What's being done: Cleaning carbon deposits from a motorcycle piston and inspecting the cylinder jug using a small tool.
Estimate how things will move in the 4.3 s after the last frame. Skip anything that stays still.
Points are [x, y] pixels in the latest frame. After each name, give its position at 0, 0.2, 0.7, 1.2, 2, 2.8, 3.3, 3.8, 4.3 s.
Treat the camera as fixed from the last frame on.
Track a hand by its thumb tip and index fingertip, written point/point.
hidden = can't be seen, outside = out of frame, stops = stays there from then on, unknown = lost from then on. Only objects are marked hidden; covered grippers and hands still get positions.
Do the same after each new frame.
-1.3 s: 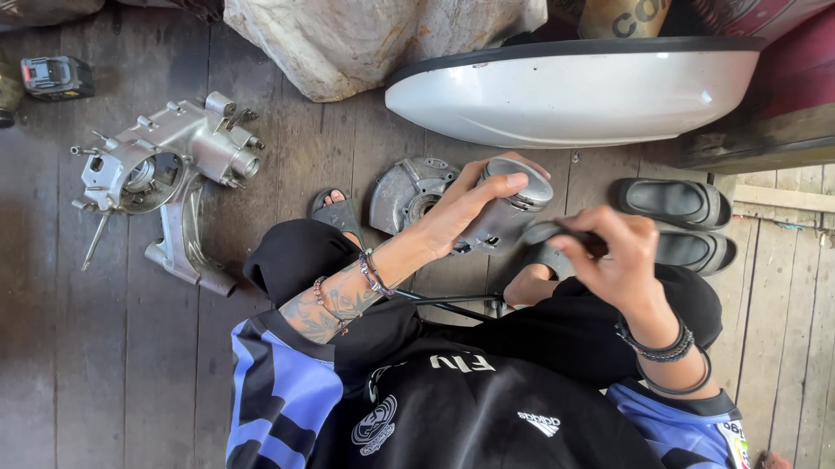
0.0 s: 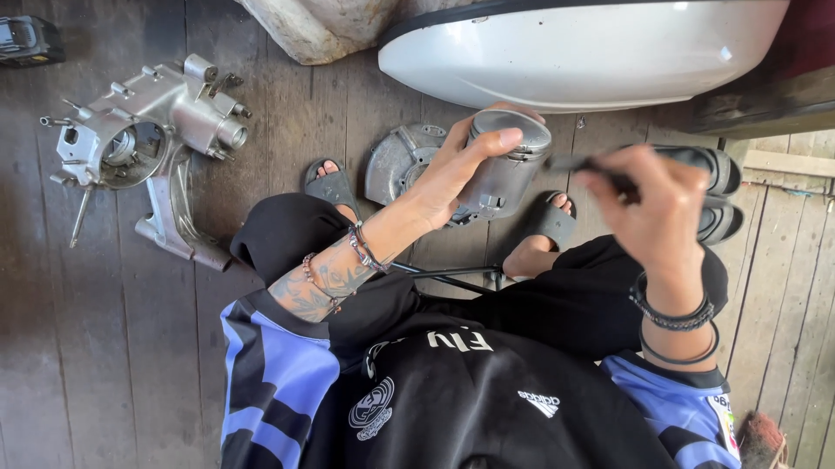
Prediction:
silver metal piston: [502, 162] [511, 165] [445, 146] [420, 207] [432, 183] [431, 186] [431, 187] [431, 187] [427, 198]
small black cleaning brush: [613, 179] [632, 171] [684, 201] [720, 198] [640, 242] [651, 274] [652, 353] [653, 445] [619, 179]
aluminium crankcase half with round flange: [417, 172] [417, 172] [417, 172] [417, 172] [417, 172] [417, 172] [417, 172] [417, 172] [495, 275]
left hand: [512, 133]/[501, 119] [541, 154]/[544, 137] [475, 164]/[446, 136] [435, 217]/[405, 193] [442, 196]/[429, 172] [452, 192]/[445, 169] [503, 213]/[473, 162] [501, 206]/[464, 157] [494, 192]/[452, 155]
right hand: [581, 169]/[602, 163] [605, 177]/[631, 138] [633, 179]/[681, 161] [672, 182]/[729, 158] [601, 244]/[619, 205] [618, 277]/[621, 239] unknown

